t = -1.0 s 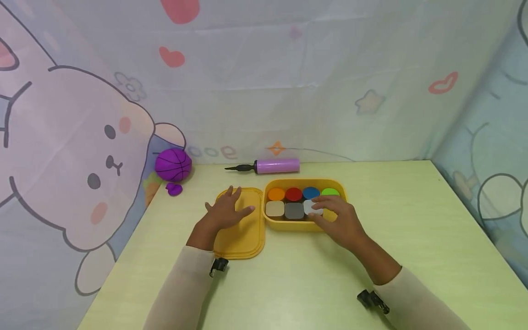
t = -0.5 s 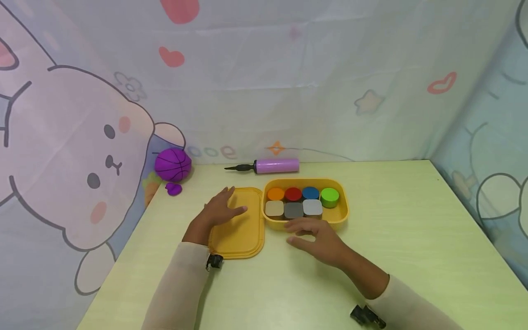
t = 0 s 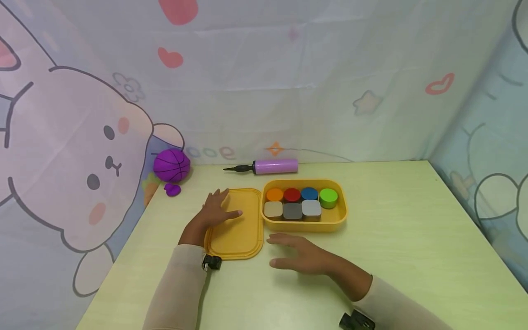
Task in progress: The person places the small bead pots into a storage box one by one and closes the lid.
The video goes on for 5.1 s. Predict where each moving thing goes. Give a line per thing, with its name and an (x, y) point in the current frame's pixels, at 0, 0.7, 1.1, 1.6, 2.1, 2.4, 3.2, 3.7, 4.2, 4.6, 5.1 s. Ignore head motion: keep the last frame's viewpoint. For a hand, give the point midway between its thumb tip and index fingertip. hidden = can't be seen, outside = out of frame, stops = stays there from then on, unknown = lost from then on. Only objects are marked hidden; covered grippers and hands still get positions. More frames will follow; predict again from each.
yellow storage box lid: (236, 224) (236, 224) (237, 223) (233, 219) (228, 208) (240, 196) (292, 183) (298, 180) (302, 174) (300, 172) (306, 178)
left hand: (235, 199) (230, 198) (229, 198) (221, 194) (212, 181) (216, 174) (245, 176) (253, 173) (256, 173) (254, 177) (263, 182)
right hand: (267, 245) (260, 248) (258, 249) (254, 246) (253, 236) (265, 219) (323, 179) (335, 174) (344, 168) (343, 167) (343, 181)

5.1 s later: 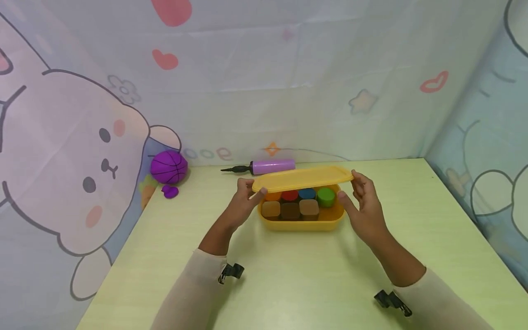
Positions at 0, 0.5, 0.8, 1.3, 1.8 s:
yellow storage box lid: (303, 178) (306, 184) (304, 189) (302, 192) (302, 195)
left hand: (260, 183) (266, 187) (264, 193) (263, 196) (266, 198)
right hand: (340, 180) (340, 184) (336, 193) (333, 203) (331, 206)

